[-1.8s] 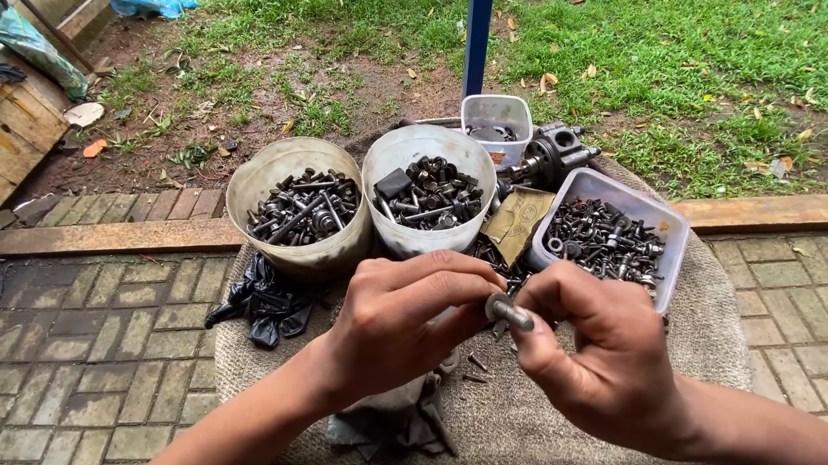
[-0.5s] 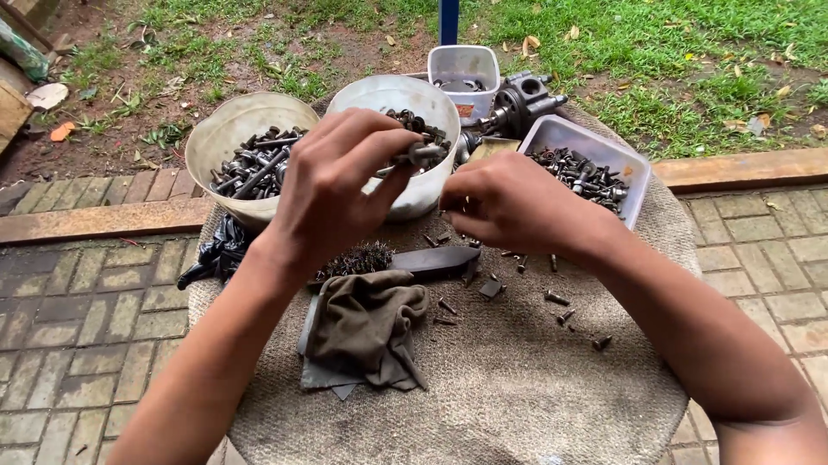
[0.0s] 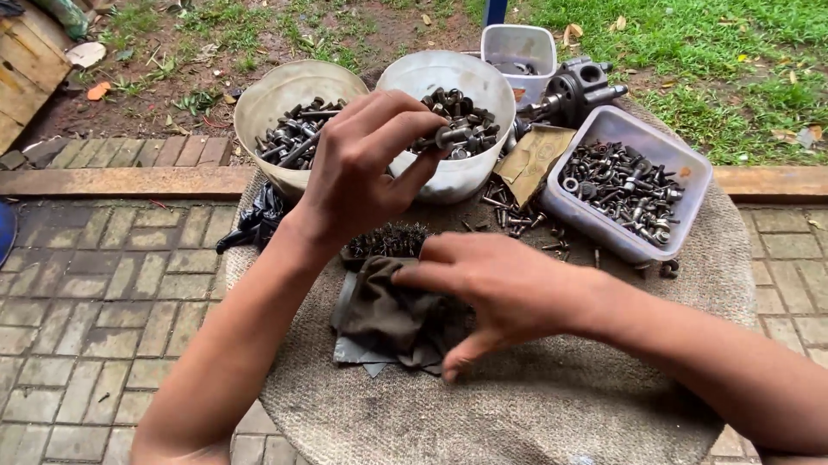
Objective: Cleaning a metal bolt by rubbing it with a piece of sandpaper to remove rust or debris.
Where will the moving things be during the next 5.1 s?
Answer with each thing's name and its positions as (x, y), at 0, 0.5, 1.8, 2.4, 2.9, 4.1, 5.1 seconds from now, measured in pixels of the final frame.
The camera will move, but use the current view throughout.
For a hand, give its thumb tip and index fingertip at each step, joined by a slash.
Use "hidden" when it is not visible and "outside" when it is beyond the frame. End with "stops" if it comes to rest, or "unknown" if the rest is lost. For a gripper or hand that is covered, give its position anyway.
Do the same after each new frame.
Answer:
metal bolt with washer: (449, 136) (426, 105) (455, 145) (458, 153) (459, 181) (419, 180) (446, 194)
olive-brown rag: (399, 314) (452, 207) (370, 299) (356, 305) (348, 314) (409, 314) (409, 314)
grey sandpaper sheet with olive back: (357, 350) (357, 350) (393, 353) (379, 363) (374, 349) (494, 174) (511, 193)
grey sandpaper sheet with yellow back: (345, 300) (345, 300) hidden hidden hidden (401, 241) (430, 220)
left hand: (443, 143)/(439, 124) (424, 119)/(414, 99) (450, 165)/(458, 137) (457, 165)/(465, 146) (441, 200)/(454, 185) (431, 200)/(411, 203) (476, 213)/(458, 214)
right hand: (444, 386)/(396, 280) (492, 203)/(493, 209) (408, 340)/(393, 332) (390, 354)/(397, 334) (409, 330)/(431, 324) (512, 163)/(536, 167) (471, 225)/(493, 116)

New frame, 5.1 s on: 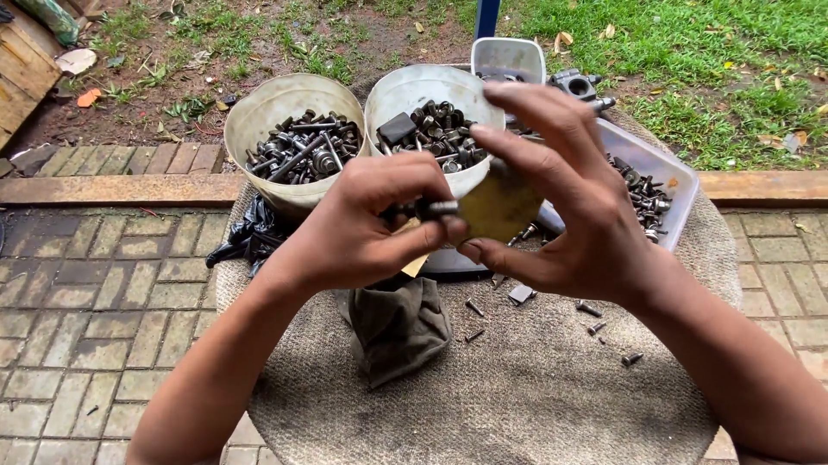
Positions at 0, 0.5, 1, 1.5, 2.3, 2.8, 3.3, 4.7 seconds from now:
metal bolt with washer: (435, 208) (439, 214) (453, 226) (451, 222) (460, 238) (481, 306) (425, 173) (462, 224)
grey sandpaper sheet with olive back: (498, 209) (490, 229) (474, 246) (494, 249) (509, 253) (531, 234) (486, 259) (486, 259)
left hand: (465, 227)/(447, 228) (455, 221)/(463, 212) (462, 226)/(466, 219) (463, 229)/(479, 203) (477, 238)/(482, 233) (484, 297)/(493, 300) (454, 187)/(443, 173) (460, 229)/(469, 216)
right hand: (460, 239)/(480, 132) (474, 220)/(463, 205) (480, 221)/(481, 228) (494, 210)/(486, 216) (496, 200)/(492, 213) (509, 178)/(505, 191) (483, 196)/(466, 196) (485, 219)/(478, 224)

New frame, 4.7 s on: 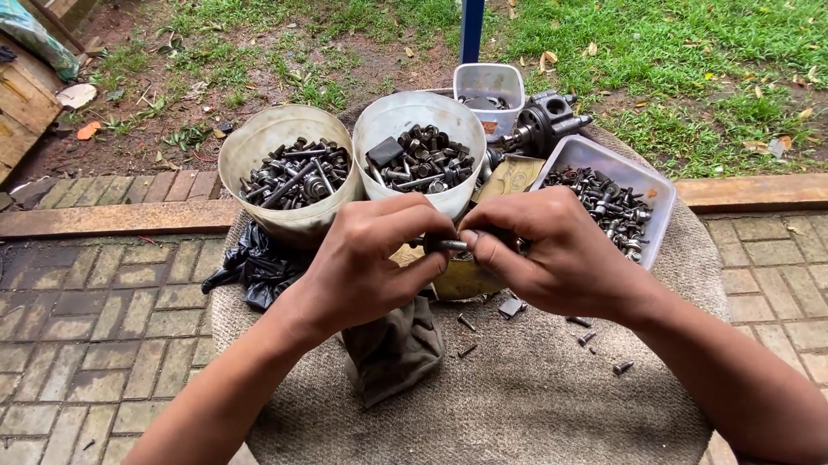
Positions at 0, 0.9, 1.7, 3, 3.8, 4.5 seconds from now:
metal bolt with washer: (445, 244) (426, 227) (435, 238) (430, 225) (434, 232) (421, 236)
small grey sandpaper scrap: hidden (456, 224) (463, 224) (470, 353) stops
small folded sandpaper strip: hidden hidden hidden (462, 233) (462, 222) (493, 226)
left hand: (444, 249)/(451, 236) (456, 240)/(451, 219) (458, 242)/(465, 201) (457, 234)/(449, 233) (461, 238)/(453, 234) (433, 249)/(453, 239)
right hand: (466, 239)/(461, 244) (477, 227)/(470, 222) (475, 227)/(472, 230) (469, 260)/(464, 231) (470, 229)/(461, 230) (493, 238)/(514, 238)

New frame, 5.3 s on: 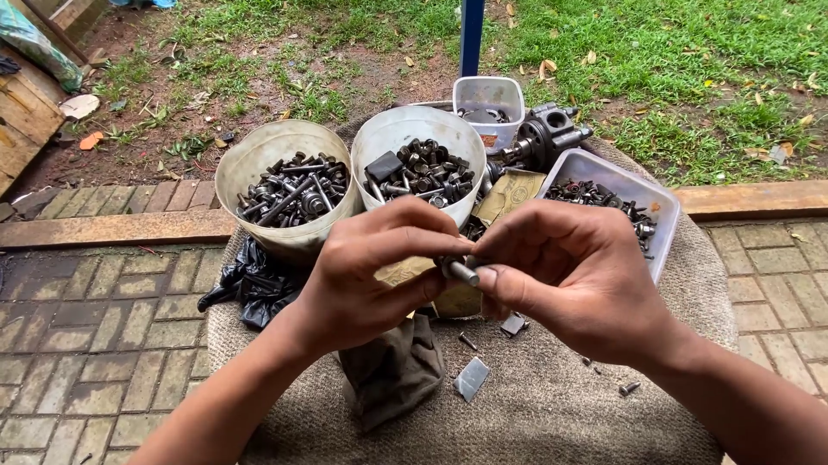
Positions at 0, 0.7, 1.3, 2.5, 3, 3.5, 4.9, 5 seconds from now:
metal bolt with washer: (461, 271) (474, 288) (485, 285) (493, 286) (491, 292) (488, 282) stops
small folded sandpaper strip: (474, 262) (480, 277) (498, 280) (497, 274) (489, 281) (487, 294) (493, 274) (493, 268)
left hand: (455, 270)/(469, 246) (469, 293)/(458, 276) (469, 287)/(474, 251) (470, 297)/(480, 270) (463, 303)/(462, 290) (474, 290)/(469, 266) (466, 281)/(490, 233) (464, 279)/(494, 233)
right hand: (477, 282)/(476, 259) (485, 291)/(491, 277) (486, 291)/(501, 279) (500, 279)/(555, 253) (489, 284)/(561, 278) (494, 280)/(569, 272) (494, 278)/(567, 271) (491, 265)/(526, 271)

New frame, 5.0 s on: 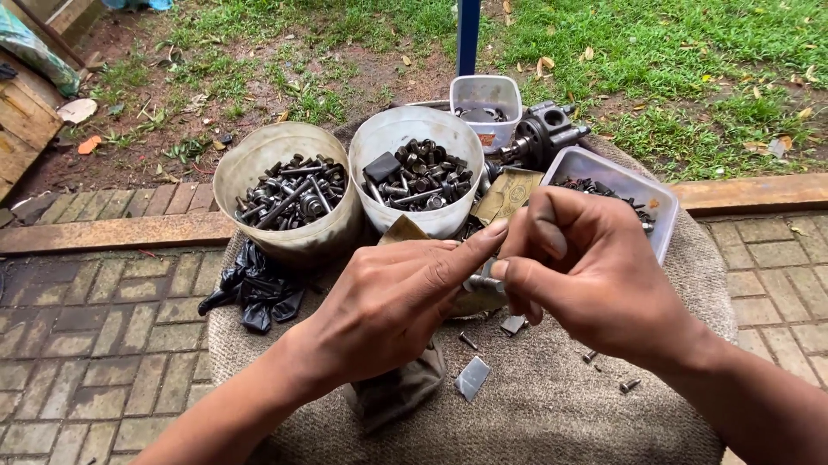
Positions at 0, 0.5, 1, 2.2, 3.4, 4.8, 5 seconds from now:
metal bolt with washer: (483, 283) (495, 270) hidden (469, 252) (485, 288) (478, 293) (477, 288)
small folded sandpaper strip: (489, 269) hidden hidden (475, 262) (485, 304) (488, 280) (489, 277)
left hand: (460, 280)/(488, 234) (453, 276)/(496, 238) (453, 274)/(477, 254) (452, 259)/(465, 240) (457, 295)/(466, 280) (460, 301)/(458, 276) (449, 288)/(444, 290)
right hand: (487, 266)/(522, 271) (493, 269)/(559, 275) (479, 257)/(471, 245) (476, 256)/(483, 248) (492, 292)/(505, 286) (484, 291)/(510, 278) (486, 293)/(509, 279)

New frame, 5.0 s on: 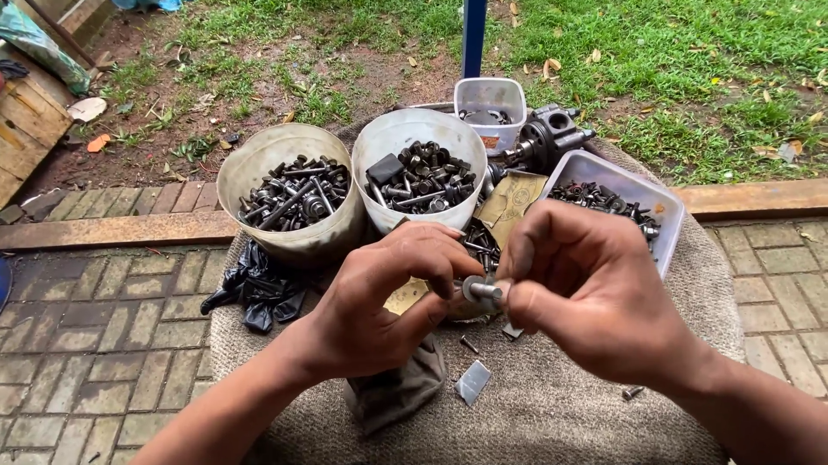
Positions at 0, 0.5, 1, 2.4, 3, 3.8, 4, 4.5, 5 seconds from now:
small folded sandpaper strip: (493, 280) (488, 312) (499, 290) (500, 283) (501, 272) (486, 308) (488, 308) (490, 316) (499, 273)
left hand: (453, 290)/(448, 293) (455, 297)/(437, 299) (458, 299)/(432, 296) (471, 294)/(410, 298) (469, 290)/(400, 295) (471, 296)/(413, 303) (468, 294)/(454, 294) (459, 299)/(428, 309) (445, 309)/(428, 302)
right hand: (490, 295)/(513, 283) (483, 314)/(506, 302) (495, 297)/(515, 284) (490, 286)/(518, 279) (491, 278)/(520, 269) (488, 295)/(519, 291) (487, 295)/(520, 286) (492, 304)/(524, 291) (515, 279)/(532, 241)

